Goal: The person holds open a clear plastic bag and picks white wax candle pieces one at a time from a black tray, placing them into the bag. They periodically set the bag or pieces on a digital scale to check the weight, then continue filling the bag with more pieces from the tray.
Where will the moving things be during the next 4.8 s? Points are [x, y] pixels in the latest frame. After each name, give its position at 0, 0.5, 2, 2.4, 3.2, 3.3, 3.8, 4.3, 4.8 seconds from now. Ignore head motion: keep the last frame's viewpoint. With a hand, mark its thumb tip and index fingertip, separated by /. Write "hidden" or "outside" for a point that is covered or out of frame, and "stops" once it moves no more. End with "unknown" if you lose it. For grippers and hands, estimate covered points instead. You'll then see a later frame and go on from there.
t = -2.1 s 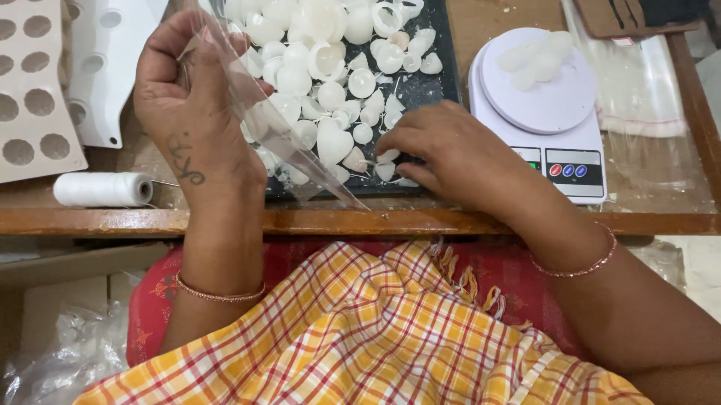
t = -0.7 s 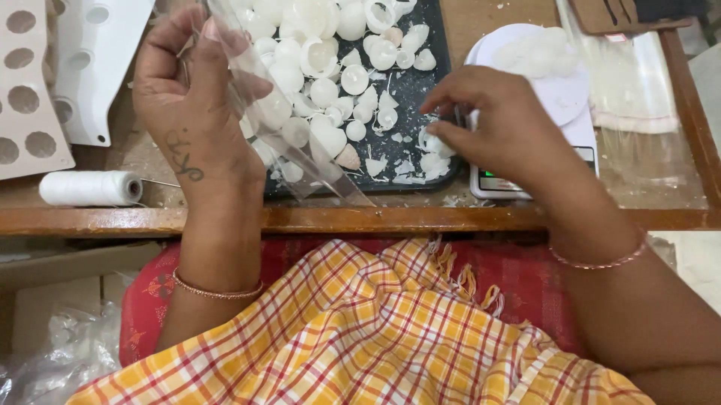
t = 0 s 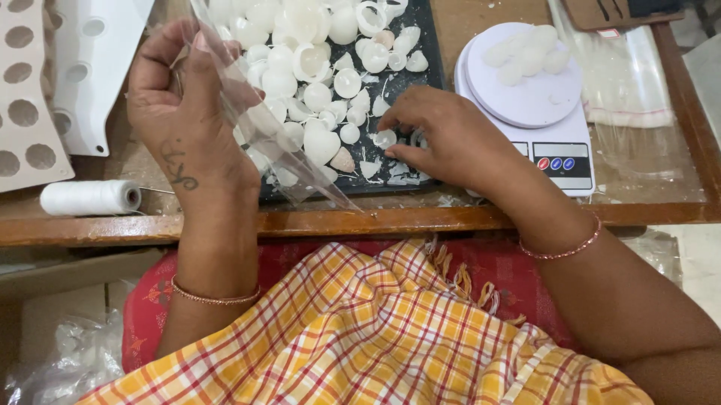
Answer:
round white wax candle: [385, 139] [582, 59] [545, 86] stops
small white wax candle: [425, 168] [425, 168] [405, 153] [445, 108] hidden hidden hidden hidden hidden
white wax cone candle: [370, 169] [370, 169] [370, 169] [370, 169] [370, 169] [370, 169] [365, 171] [535, 55] [511, 94]
right hand: [392, 153]/[386, 124] [587, 76]/[602, 44] [418, 150]/[401, 135] [447, 121]/[441, 97] [427, 130]/[427, 114] [419, 135]/[412, 126] [382, 179]/[363, 169] [550, 59]/[545, 44] [525, 96]/[529, 73]

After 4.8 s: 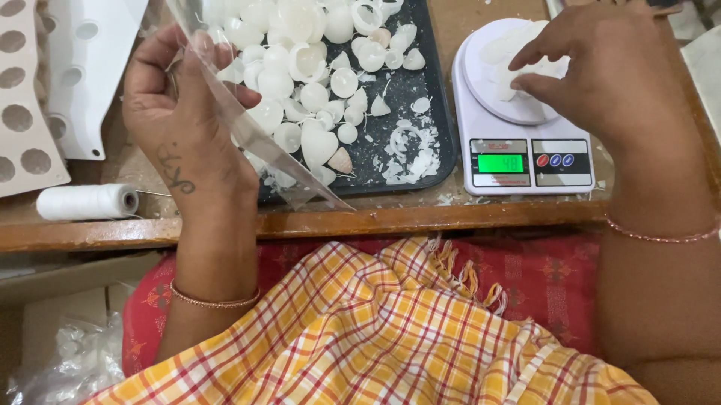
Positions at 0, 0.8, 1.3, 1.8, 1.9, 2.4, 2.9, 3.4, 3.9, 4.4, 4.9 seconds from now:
round white wax candle: [347, 134] [344, 146] [418, 103] [618, 46] [603, 54] [612, 58] [598, 40] [580, 42] [559, 51] stops
white wax cone candle: hidden hidden [393, 124] [393, 124] [393, 124] [393, 124] [393, 124] [393, 124] [393, 124] [393, 124] [459, 86]
right hand: [520, 91]/[524, 68] [354, 162]/[340, 135] [426, 116]/[421, 94] [618, 46]/[633, 23] [602, 64]/[615, 41] [600, 71]/[617, 37] [596, 46]/[603, 31] [577, 47]/[587, 31] [580, 50]/[558, 31] [433, 105]/[416, 86] [461, 89]/[457, 75]

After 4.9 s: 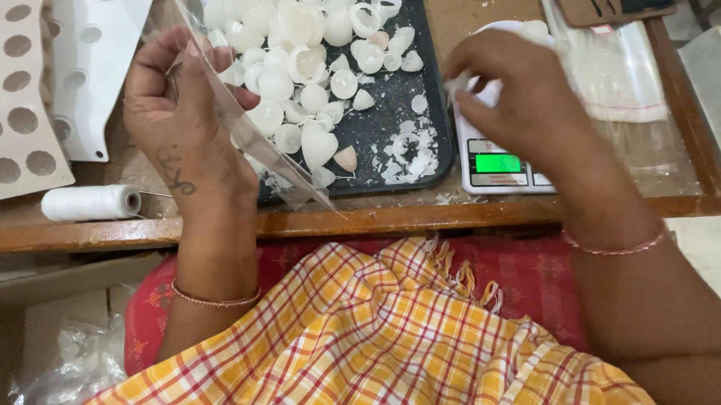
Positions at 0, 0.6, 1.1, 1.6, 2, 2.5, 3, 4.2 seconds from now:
clear plastic bag: [246, 121] [240, 121] [253, 117] [259, 117] [268, 114] [275, 106] [271, 104] [274, 112]
white wax cone candle: [456, 87] [555, 97] [555, 91] [554, 81] hidden hidden hidden hidden
left hand: [196, 45]/[188, 33] [201, 47]/[192, 33] [205, 46]/[197, 31] [211, 49]/[198, 28] [211, 42]/[206, 28] [215, 40]/[205, 18] [202, 35]/[195, 17] [204, 34]/[198, 18]
right hand: [459, 90]/[454, 75] [566, 103]/[573, 82] [478, 75]/[490, 51] [419, 86]/[379, 61] [425, 42]/outside [389, 60]/[373, 46] [418, 7]/outside [354, 65]/[373, 43]

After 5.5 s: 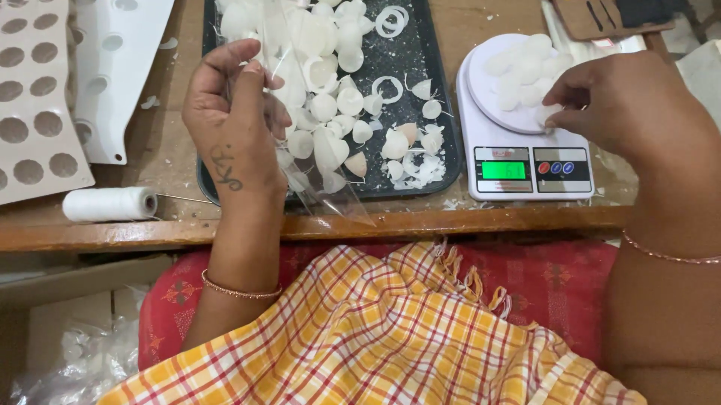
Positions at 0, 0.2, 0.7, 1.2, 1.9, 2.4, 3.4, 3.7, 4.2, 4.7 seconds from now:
large white wax candle: [394, 145] [394, 145] [394, 145] [446, 88] [539, 111] [532, 107] stops
small white wax candle: [431, 141] [431, 141] [431, 141] [431, 141] [431, 141] [431, 141] [524, 71] [601, 34] [487, 88] [489, 90]
right hand: [554, 127]/[563, 100] [547, 115]/[558, 96] [439, 138]/[437, 108] [450, 106]/[442, 73] [551, 124]/[549, 93] [538, 114]/[550, 86] [526, 73]/[520, 48] [618, 40]/[602, 29] [492, 95]/[478, 74] [459, 112]/[455, 85]

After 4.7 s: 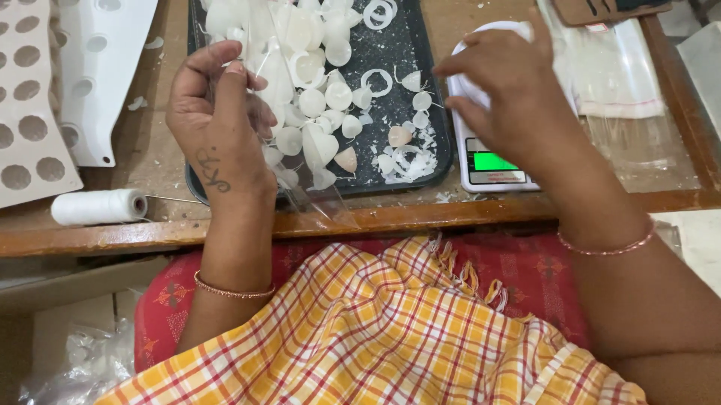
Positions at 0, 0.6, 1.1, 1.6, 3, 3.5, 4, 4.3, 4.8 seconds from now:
pale pink wax candle: [399, 136] [519, 61] [601, 10] [553, 35] hidden hidden [553, 38] stops
round white wax candle: hidden [381, 161] [381, 161] [381, 161] [444, 70] [512, 32] stops
right hand: [453, 103]/[448, 76] [605, 27]/[619, 14] [596, 14]/outside [573, 19]/[563, 20] [445, 77]/[445, 52] [513, 20]/[516, 16] outside outside [592, 10]/[576, 4]

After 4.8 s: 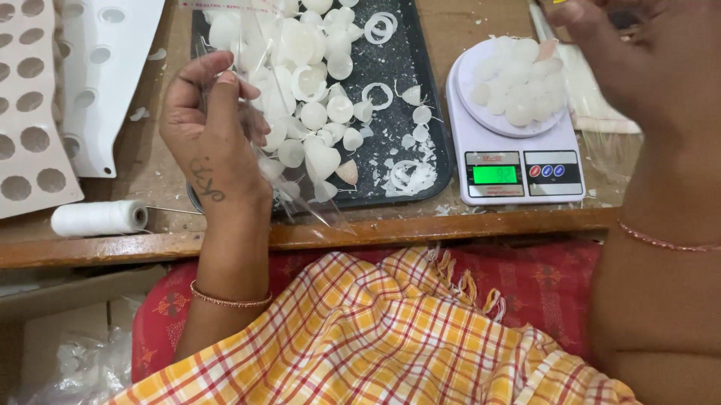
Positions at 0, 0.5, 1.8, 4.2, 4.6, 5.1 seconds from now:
small white wax candle: [421, 115] [425, 116] [549, 2] hidden hidden hidden
left hand: [229, 74]/[229, 59] [228, 76]/[228, 61] [235, 77]/[238, 65] [239, 79]/[245, 65] [221, 80]/[222, 66] [219, 82]/[220, 70]
right hand: [583, 24]/[567, 18] [437, 108]/[428, 108] [574, 18]/[575, 5] [561, 3]/[567, 12] [402, 145]/[401, 139] [376, 153]/[356, 137]

